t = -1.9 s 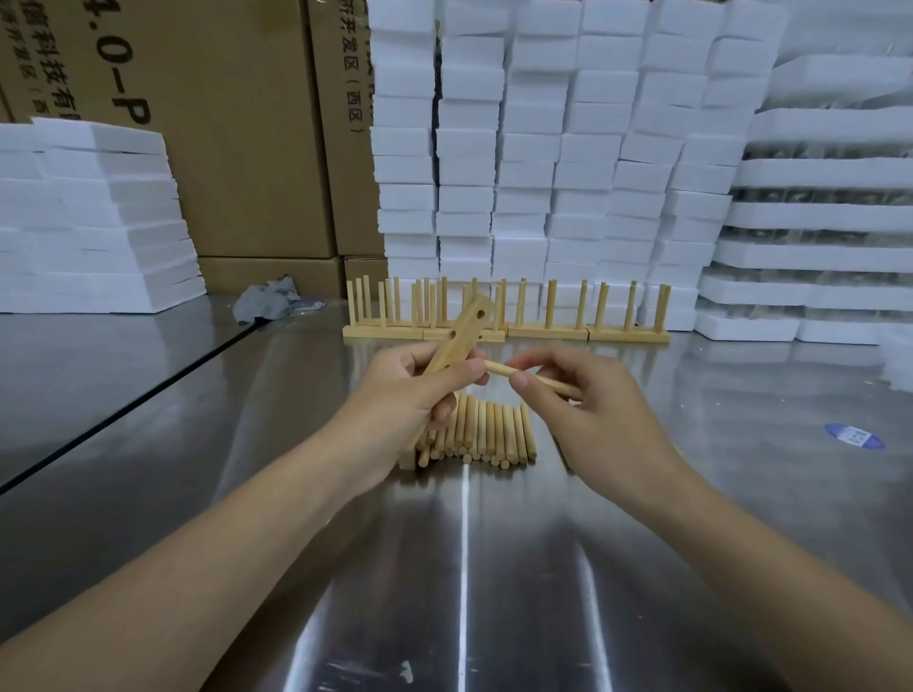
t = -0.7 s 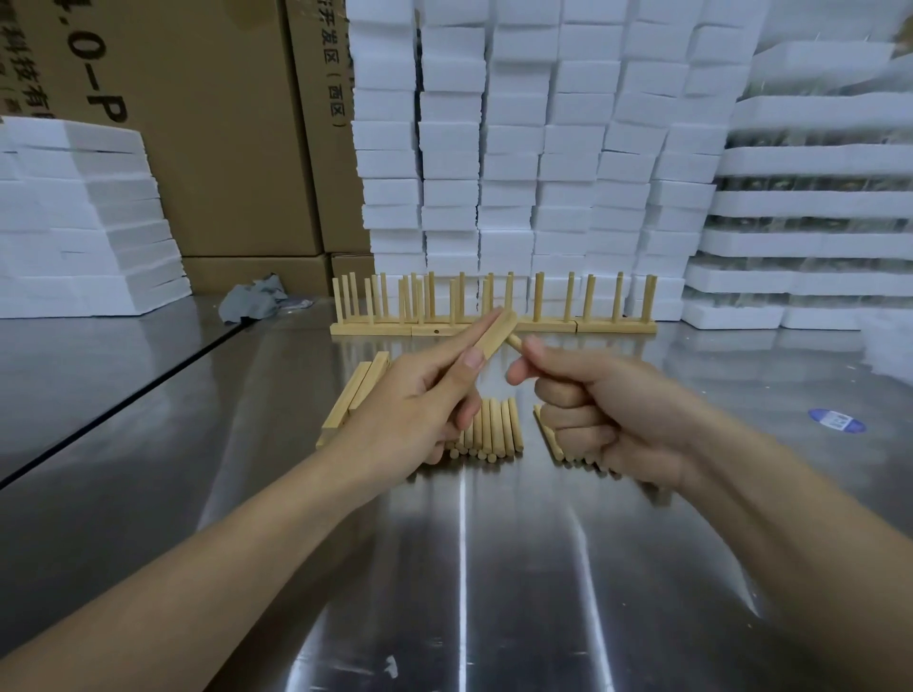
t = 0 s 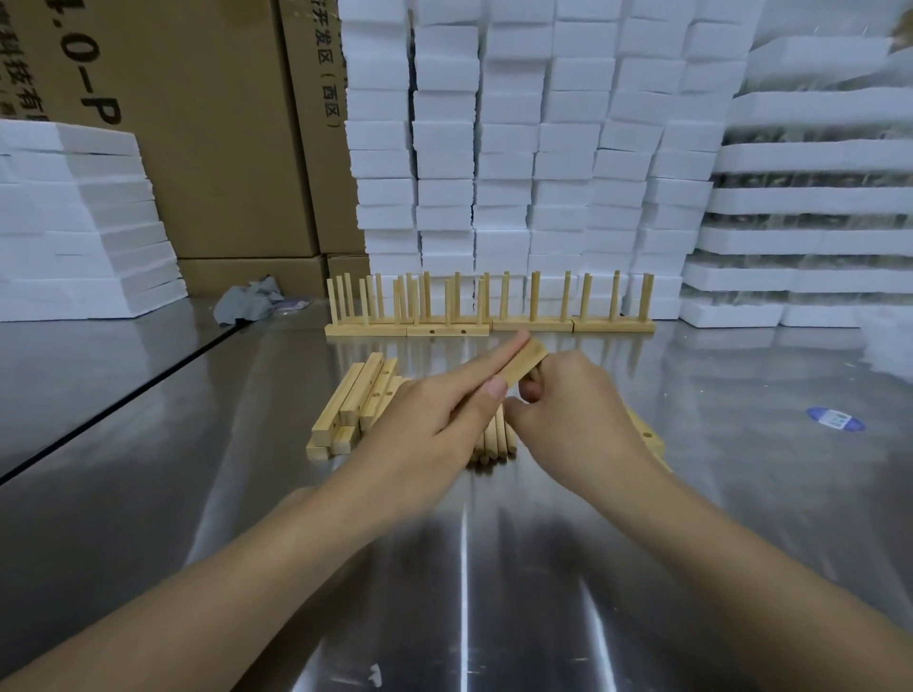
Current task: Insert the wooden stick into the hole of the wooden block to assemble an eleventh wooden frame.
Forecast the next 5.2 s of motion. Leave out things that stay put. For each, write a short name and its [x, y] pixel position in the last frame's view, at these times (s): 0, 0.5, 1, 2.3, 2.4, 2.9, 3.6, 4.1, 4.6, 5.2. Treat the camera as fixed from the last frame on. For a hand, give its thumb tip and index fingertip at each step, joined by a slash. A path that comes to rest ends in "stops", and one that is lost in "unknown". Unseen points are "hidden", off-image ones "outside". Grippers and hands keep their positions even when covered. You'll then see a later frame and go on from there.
wooden block with holes: [511, 371] [459, 340] [478, 354] hidden hidden [464, 346] [458, 336] [387, 393] [384, 393] [388, 382]
round wooden stick: [534, 375] [498, 334] [506, 346] [476, 397] [474, 402] [489, 348] [517, 356] [426, 303] [420, 306] [431, 300]
left hand: [497, 375]/[522, 323] [457, 341]/[466, 286] [472, 363]/[485, 310] [497, 321]/[558, 299] [469, 317]/[508, 290] [462, 338]/[490, 321] [451, 325]/[474, 291] [380, 334]/[410, 327] [384, 338]/[414, 357] [389, 331]/[419, 349]
right hand: [516, 402]/[529, 408] [475, 381]/[492, 317] [517, 363]/[527, 372] [472, 442]/[478, 465] [473, 417]/[500, 442] [492, 348]/[507, 377] [525, 293]/[477, 352] [502, 437]/[499, 413] [523, 368]/[509, 363] [513, 338]/[509, 336]

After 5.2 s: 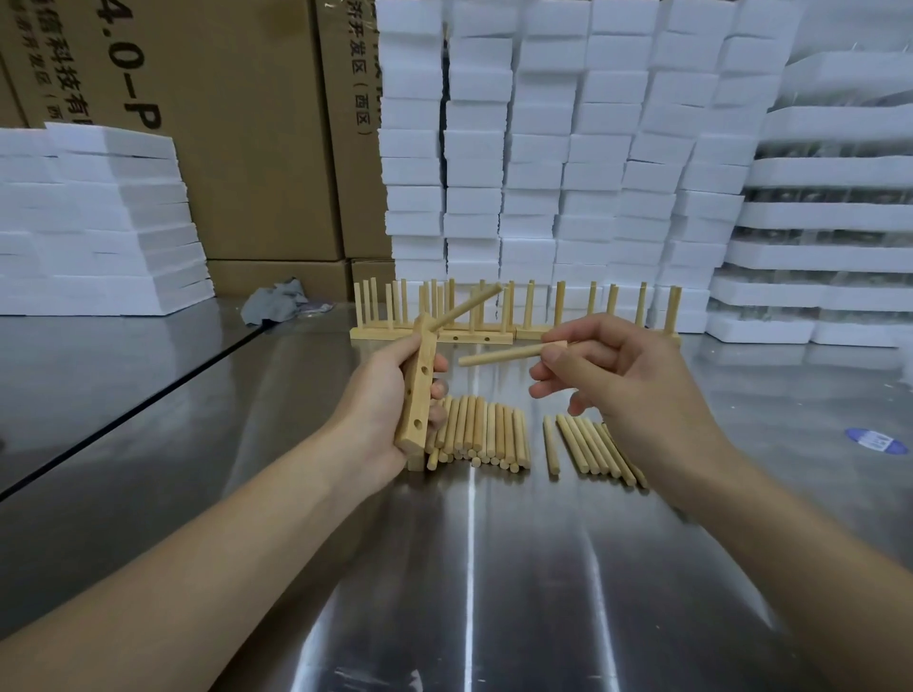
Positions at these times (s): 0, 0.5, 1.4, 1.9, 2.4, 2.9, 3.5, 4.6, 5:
wooden block with holes: [419, 385] [425, 386] [451, 395] [456, 390] [466, 389] [456, 394] [497, 365] [466, 359] [504, 367]
round wooden stick: [465, 305] [468, 299] [530, 335] [538, 334] [546, 350] [518, 336] [556, 351] [525, 338] [557, 348]
round wooden stick: [511, 354] [519, 350] [508, 397] [496, 393] [487, 402] [489, 393] [520, 414] [496, 397] [493, 375]
left hand: [422, 335]/[451, 354] [477, 347]/[464, 330] [465, 332]/[486, 340] [470, 316]/[487, 298] [477, 324]/[495, 299] [456, 330]/[471, 316] [515, 344]/[507, 298] [476, 324]/[469, 290] [525, 333]/[504, 244]
right hand: [551, 346]/[547, 343] [555, 343]/[549, 337] [500, 389]/[491, 411] [499, 385]/[507, 429] [502, 386]/[519, 445] [488, 424]/[512, 417] [540, 433]/[536, 453] [494, 419]/[495, 416] [526, 437]/[513, 450]

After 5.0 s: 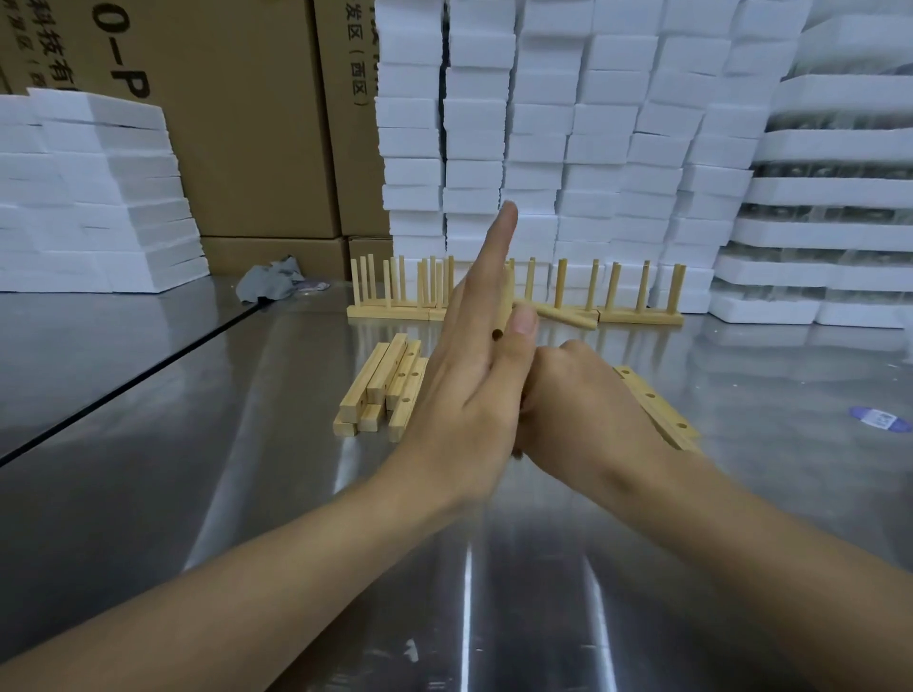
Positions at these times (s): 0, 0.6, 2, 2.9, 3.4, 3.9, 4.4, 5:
wooden block with holes: [504, 335] [440, 339] [413, 330] [414, 333] [420, 356] [432, 364] stops
round wooden stick: [559, 315] [462, 253] [427, 247] [431, 254] [427, 254] [425, 263] [423, 272] [419, 270]
round wooden stick: [492, 348] [488, 312] [463, 298] [464, 305] [459, 306] [459, 303] [456, 313] [452, 310]
round wooden stick: hidden [547, 423] [570, 438] [547, 406] [532, 385] [516, 351] stops
left hand: [526, 300]/[505, 205] [431, 275]/[441, 286] [393, 265]/[408, 287] [398, 272]/[412, 293] [389, 287]/[419, 306] [395, 301]/[435, 326] [398, 308]/[429, 330] [397, 305]/[426, 328]
right hand: [525, 411]/[512, 424] [589, 358]/[572, 303] [574, 483]/[532, 397] [556, 434]/[531, 410] [561, 337]/[547, 317] [570, 327]/[557, 307] [570, 331]/[557, 309] [567, 334]/[557, 315]

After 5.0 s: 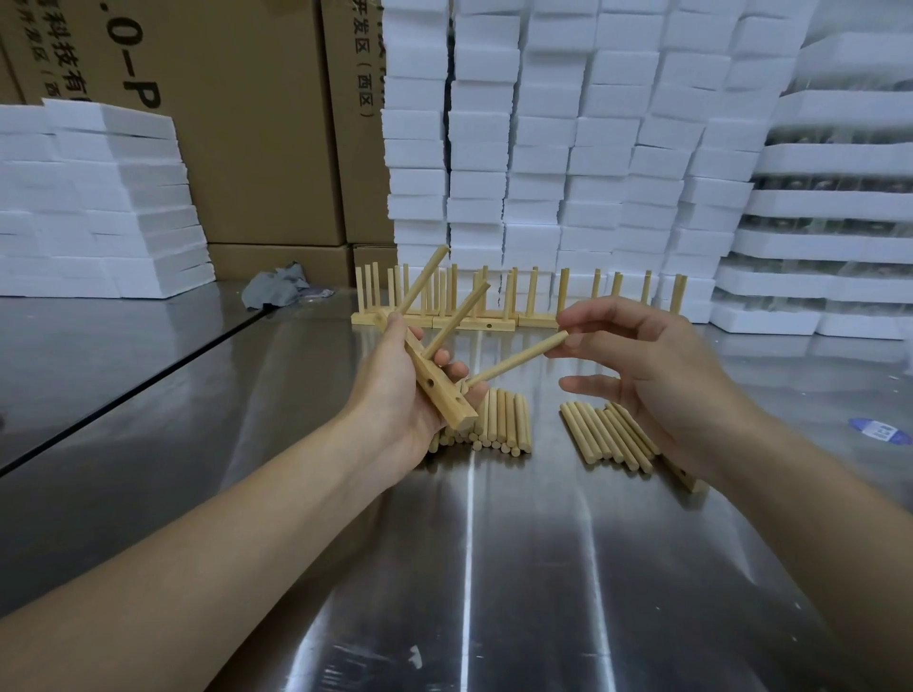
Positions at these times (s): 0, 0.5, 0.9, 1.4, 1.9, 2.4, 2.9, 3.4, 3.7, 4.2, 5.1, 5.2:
wooden block with holes: [432, 377] [425, 380] [431, 380] [424, 379] [415, 378] [413, 366] [407, 329] [410, 324] [420, 336] [446, 346] [485, 311] [470, 300]
round wooden stick: [424, 280] [424, 281] [435, 280] [428, 281] [425, 275] [447, 268] [457, 265] [468, 252] [475, 282] [513, 285] [553, 279] [532, 268]
round wooden stick: [456, 320] [452, 324] [462, 324] [457, 325] [451, 326] [461, 334] [469, 334] [474, 314] [480, 331] [507, 347] [543, 357] [533, 345]
round wooden stick: [516, 360] [505, 363] [502, 370] [493, 374] [483, 386] [474, 398] [468, 401] [470, 377] [480, 386] [474, 410] [504, 434] [502, 422]
left hand: [402, 314]/[430, 337] [399, 315]/[427, 338] [409, 312]/[434, 338] [399, 311]/[428, 333] [392, 302]/[421, 323] [397, 292]/[422, 314] [400, 277]/[418, 296] [418, 268]/[447, 290] [424, 290]/[453, 316] [442, 291]/[475, 320] [491, 299]/[524, 325] [474, 291]/[508, 318]
right hand: [570, 345]/[559, 325] [559, 358]/[547, 340] [544, 354]/[537, 355] [535, 362]/[528, 357] [522, 379]/[516, 372] [507, 381]/[513, 397] [492, 383]/[512, 427] [507, 362]/[507, 398] [484, 387]/[480, 401] [485, 382]/[508, 451] [508, 444]/[501, 450] [500, 434]/[509, 433]

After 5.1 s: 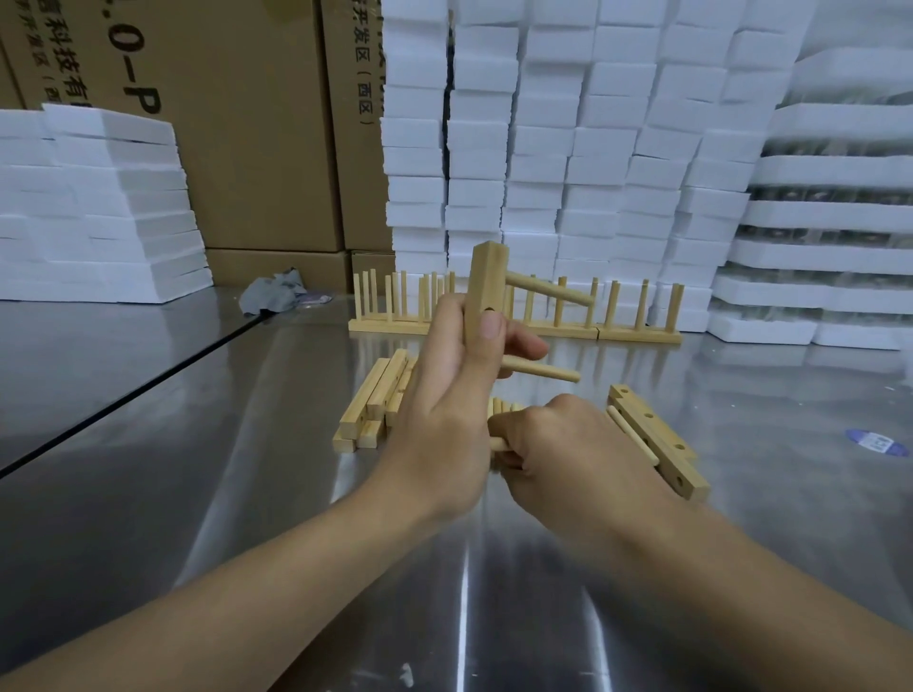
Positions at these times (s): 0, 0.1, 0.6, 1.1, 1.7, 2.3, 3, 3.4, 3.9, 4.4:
wooden block with holes: [481, 321] [466, 310] [437, 368] [516, 333] [434, 368] [481, 310] [468, 311] [492, 319] [468, 318] [496, 367]
round wooden stick: [549, 290] [528, 278] [465, 308] [585, 317] [461, 300] [544, 279] [530, 283] [558, 287] [414, 242] [426, 318]
round wooden stick: [539, 368] [529, 356] [485, 359] [550, 393] [483, 347] [536, 360] [528, 364] [546, 367] [477, 262] [490, 313]
round wooden stick: [499, 444] [498, 432] [470, 423] hidden hidden hidden hidden hidden [538, 275] [551, 302]
left hand: [487, 310]/[520, 336] [470, 301]/[504, 328] [422, 313]/[464, 340] [515, 334]/[540, 334] [418, 309]/[485, 342] [492, 310]/[526, 314] [469, 309]/[510, 320] [500, 316]/[526, 329] [447, 299]/[433, 297] [481, 392]/[435, 235]
right hand: [504, 454]/[497, 461] [496, 444]/[504, 444] [461, 446]/[472, 427] [481, 465]/[472, 468] [468, 433]/[469, 421] [485, 443]/[503, 456] [522, 467]/[523, 469] [509, 446]/[514, 458] [565, 323]/[556, 304] [555, 359]/[547, 348]

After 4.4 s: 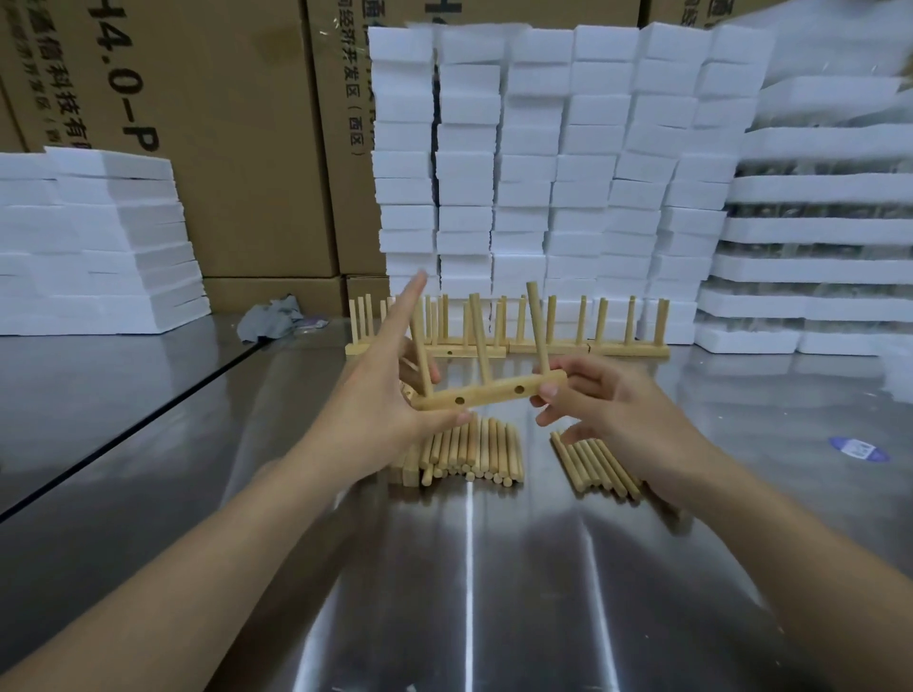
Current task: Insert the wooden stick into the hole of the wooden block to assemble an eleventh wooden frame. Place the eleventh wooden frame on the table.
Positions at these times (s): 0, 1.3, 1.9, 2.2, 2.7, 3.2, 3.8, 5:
wooden block with holes: [488, 391] [488, 428] [478, 428] [475, 436] [479, 434] [565, 353] [557, 356] [548, 355]
round wooden stick: [419, 347] [434, 370] hidden hidden hidden [517, 317] [529, 328] [518, 327]
round wooden stick: [481, 340] [493, 371] [479, 370] [473, 380] [476, 377] [565, 312] [561, 328] [550, 327]
round wooden stick: [538, 328] [549, 376] [537, 373] [534, 381] [535, 376] [613, 307] [594, 327] [582, 326]
left hand: [474, 416]/[426, 269] [452, 443]/[448, 311] [446, 438]/[468, 312] [444, 449]/[460, 323] [448, 447]/[462, 326] [415, 340]/[399, 282] [317, 372]/[323, 384] [324, 374]/[332, 387]
right hand: [544, 381]/[536, 371] [526, 447]/[546, 319] [513, 446]/[530, 313] [519, 455]/[525, 322] [515, 454]/[527, 320] [607, 319]/[606, 322] [589, 335]/[591, 340] [579, 331]/[583, 334]

